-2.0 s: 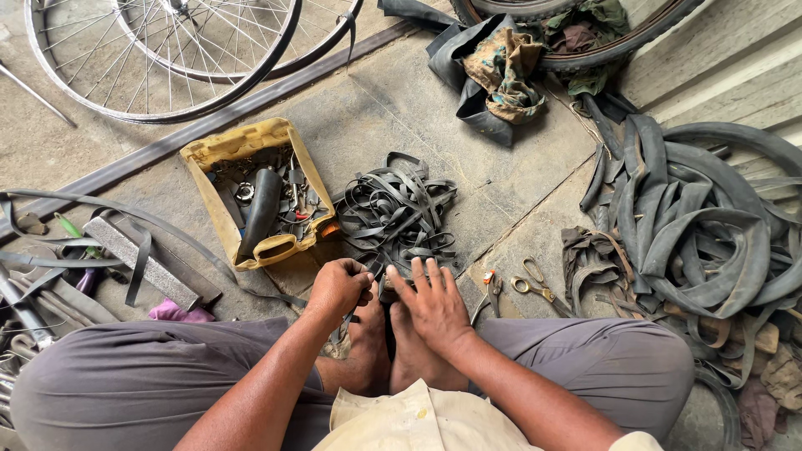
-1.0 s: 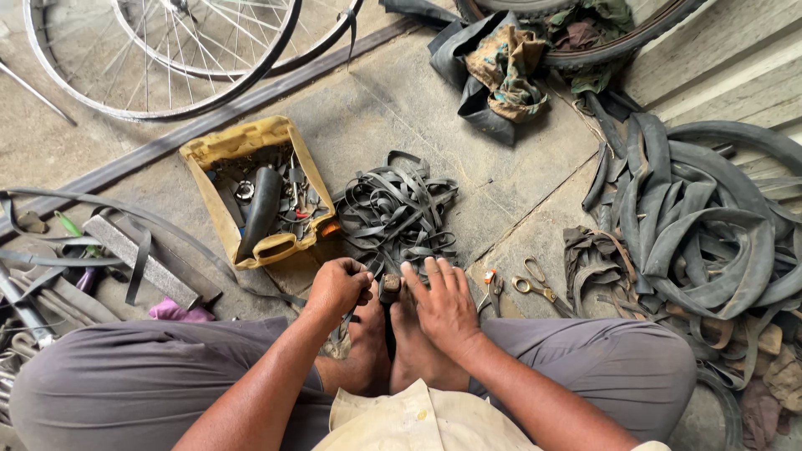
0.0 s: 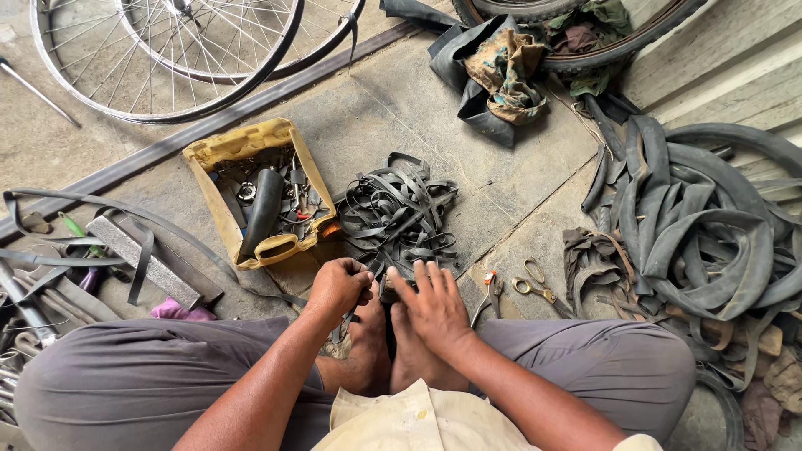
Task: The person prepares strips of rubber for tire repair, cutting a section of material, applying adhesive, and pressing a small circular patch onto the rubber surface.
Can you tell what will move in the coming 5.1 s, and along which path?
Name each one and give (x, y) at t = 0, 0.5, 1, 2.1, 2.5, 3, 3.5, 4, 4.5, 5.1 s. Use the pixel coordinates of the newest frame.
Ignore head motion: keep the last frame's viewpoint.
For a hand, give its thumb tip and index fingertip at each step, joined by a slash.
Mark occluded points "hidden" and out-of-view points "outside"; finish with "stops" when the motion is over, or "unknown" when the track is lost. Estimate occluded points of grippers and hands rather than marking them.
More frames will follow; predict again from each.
long black rubber strip: (343, 328) (344, 328) (344, 327) (350, 316) (352, 314) (353, 313) (359, 308) (410, 270) stops
left hand: (372, 272)/(370, 277) (372, 272)/(370, 276) (373, 272)/(371, 278) (373, 272)/(371, 277) (376, 272)/(374, 277) (378, 271)/(377, 275) (382, 270)/(381, 272) (400, 278)/(394, 273) (404, 281)/(397, 277) (405, 284)/(399, 281)
right hand: (409, 302)/(394, 270) (409, 307)/(397, 275) (410, 309)/(396, 277) (428, 282)/(426, 273) (424, 282)/(434, 280) (432, 270)/(435, 287) (436, 272)/(436, 292) (416, 280)/(404, 267) (414, 283)/(408, 271) (412, 288)/(409, 275)

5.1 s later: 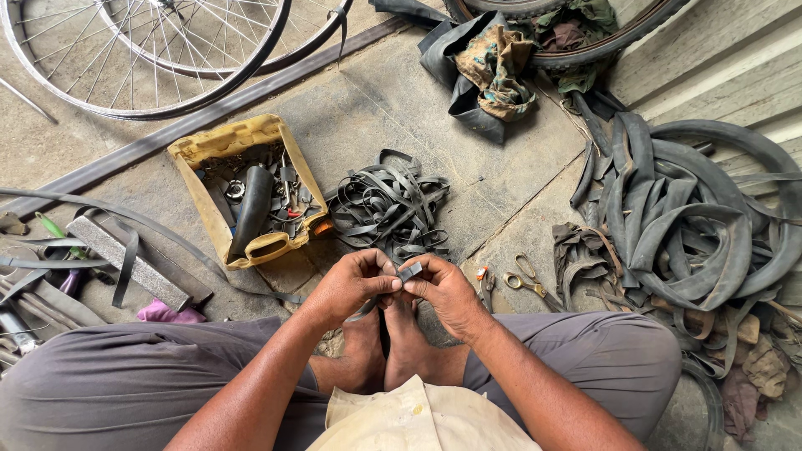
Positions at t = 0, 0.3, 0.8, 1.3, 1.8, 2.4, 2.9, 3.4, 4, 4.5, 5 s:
long black rubber strip: (409, 271) (409, 273) (404, 273) (402, 260) (395, 268) (393, 269) (392, 269) (395, 290) (414, 229) (406, 248) (405, 256)
left hand: (400, 281)/(393, 279) (401, 282)/(394, 279) (400, 284)/(395, 281) (381, 265)/(385, 260) (383, 273)/(389, 267) (387, 277)/(393, 273) (387, 279)/(394, 274) (388, 273)/(389, 273) (342, 229)/(342, 235) (378, 274)/(381, 283) (376, 280)/(372, 278)
right hand: (406, 285)/(403, 272) (407, 286)/(404, 273) (407, 285)/(406, 274) (432, 248)/(426, 239) (406, 266)/(409, 262) (400, 267)/(406, 264) (397, 268)/(405, 265) (394, 265)/(415, 263) (490, 245)/(497, 237) (500, 215)/(512, 181) (534, 287)/(541, 283)

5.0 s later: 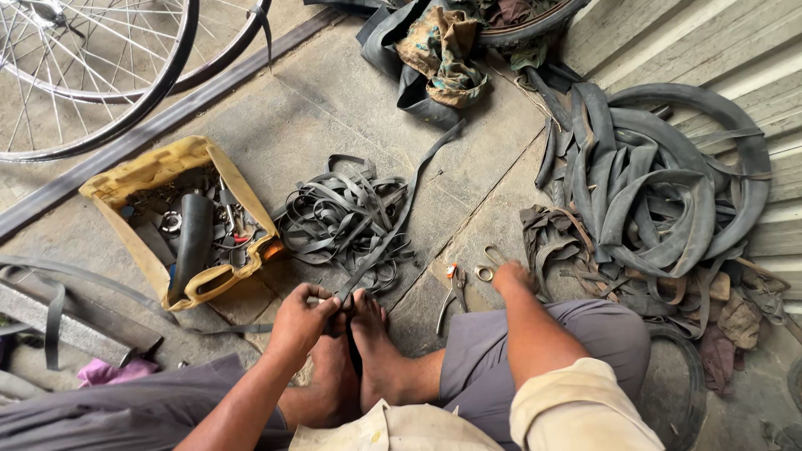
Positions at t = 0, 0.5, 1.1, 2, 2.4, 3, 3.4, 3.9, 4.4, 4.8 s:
long black rubber strip: (363, 269) (356, 273) (341, 301) (343, 302) (343, 306) (342, 308) (352, 286) (352, 287) (343, 304) (343, 308)
brass-handled scissors: (493, 267) (484, 258) (358, 275) (328, 298) (327, 302) (326, 307) (325, 308) (326, 318) (325, 305) (329, 311)
left hand: (336, 301)/(331, 298) (334, 295)/(334, 286) (334, 311)/(335, 290) (338, 316)/(335, 294) (338, 314)/(335, 294) (339, 312)/(339, 298) (341, 315)/(339, 299) stops
right hand: (505, 273)/(512, 268) (496, 264)/(501, 262) (381, 297)/(373, 273) (363, 317)/(373, 307) (360, 322)/(369, 310) (360, 327)/(370, 316) (358, 323)/(370, 313) (364, 328)/(374, 319) (367, 325)/(377, 318) (366, 322)/(375, 315)

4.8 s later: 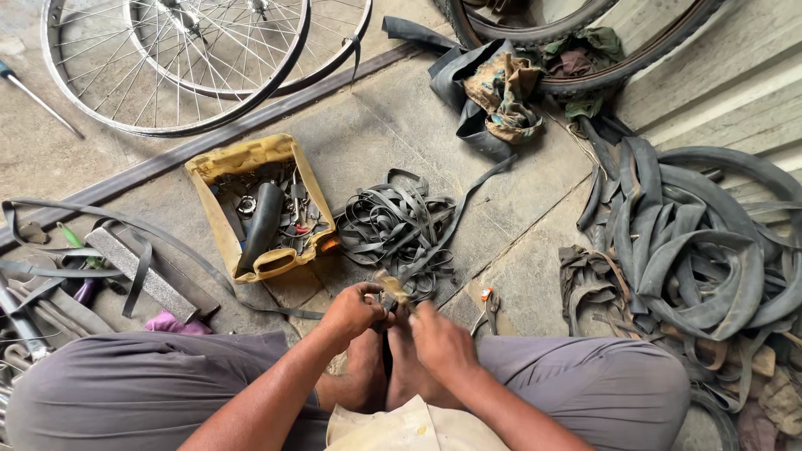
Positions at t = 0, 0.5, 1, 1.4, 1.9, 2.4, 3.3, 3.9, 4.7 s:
long black rubber strip: (388, 302) (390, 299) (391, 303) (389, 299) (404, 285) (390, 301) (391, 300) (403, 280) (392, 291)
brass-handled scissors: (396, 291) (393, 278) (389, 290) (392, 281) (390, 301) (403, 294) (402, 285) (396, 292) (532, 270)
right hand: (413, 315)/(421, 312) (410, 314)/(421, 312) (405, 312)/(416, 306) (407, 315)/(417, 313) (408, 320)/(419, 316) (414, 321)/(425, 317) (409, 313)/(421, 309) (408, 319)/(419, 313) (525, 278)/(538, 273)

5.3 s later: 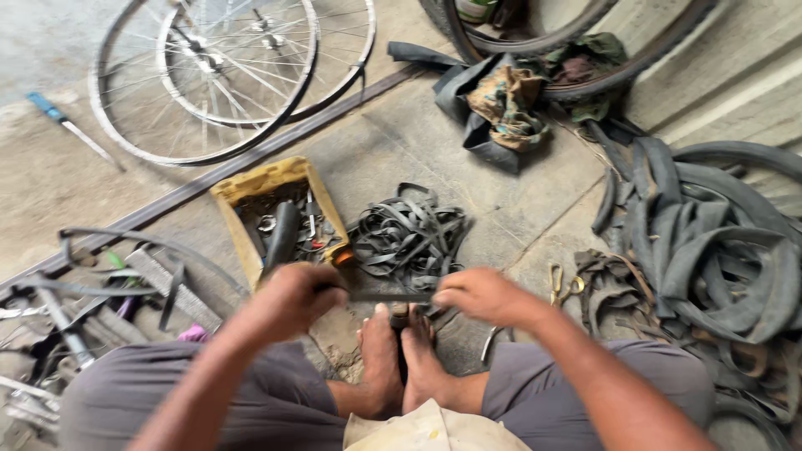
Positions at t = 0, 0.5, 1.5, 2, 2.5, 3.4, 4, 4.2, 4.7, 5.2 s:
long black rubber strip: (388, 297) (218, 250) (223, 297) (230, 286) (223, 281) (217, 284) (220, 284) (211, 287) (216, 286) (229, 292)
short black rubber strip: hidden hidden hidden hidden hidden hidden (448, 236) (444, 232) (608, 178) (475, 288)
left hand: (343, 296)/(339, 294) outside (364, 362)/(360, 354) (361, 317)/(357, 325) (354, 323)/(370, 327) (350, 327)/(359, 329) (362, 322)/(364, 321) (366, 307)/(374, 303) (374, 300)/(381, 297) (430, 314)/(424, 270)
right hand: (439, 300)/(442, 301) (459, 317)/(470, 325) (399, 335)/(400, 330) (421, 254)/(418, 248) (408, 246)/(416, 244) (394, 275)/(386, 270) (466, 227)/(464, 231) (484, 217)/(476, 221) (789, 38)/(779, 43) (494, 283)/(489, 280)

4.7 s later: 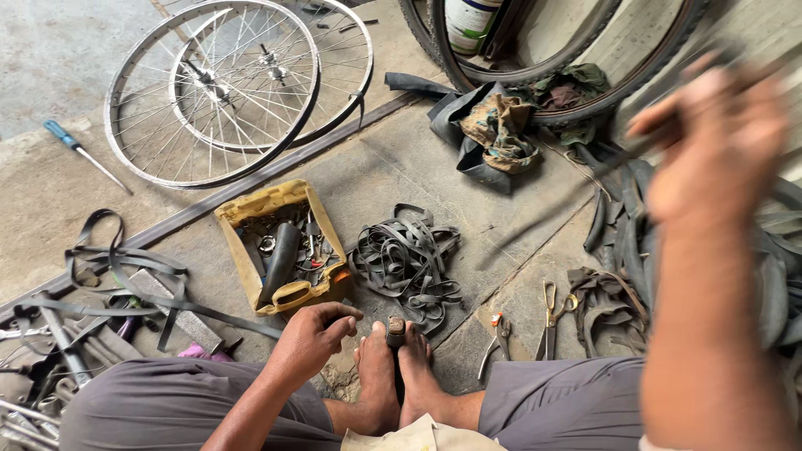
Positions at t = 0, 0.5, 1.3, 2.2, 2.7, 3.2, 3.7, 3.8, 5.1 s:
long black rubber strip: (194, 308) (206, 313) (208, 329) (209, 324) (213, 319) (207, 324) stops
short black rubber strip: (564, 200) (450, 307) (442, 350) (444, 268) (448, 269) (444, 272) stops
left hand: (354, 321)/(360, 318) (406, 331)/(400, 289) (401, 388)/(393, 391) (390, 341)/(387, 353) (387, 326)/(401, 326) (388, 327)/(391, 317) (382, 319)/(383, 327) stops
right hand: (699, 81)/(693, 85) (468, 301)/(464, 298) (492, 331)/(488, 325) (422, 310)/(413, 302) (397, 339)/(396, 312) (410, 305)/(406, 304) (398, 316)/(389, 314) (396, 319)/(388, 315) (402, 311)/(398, 303)

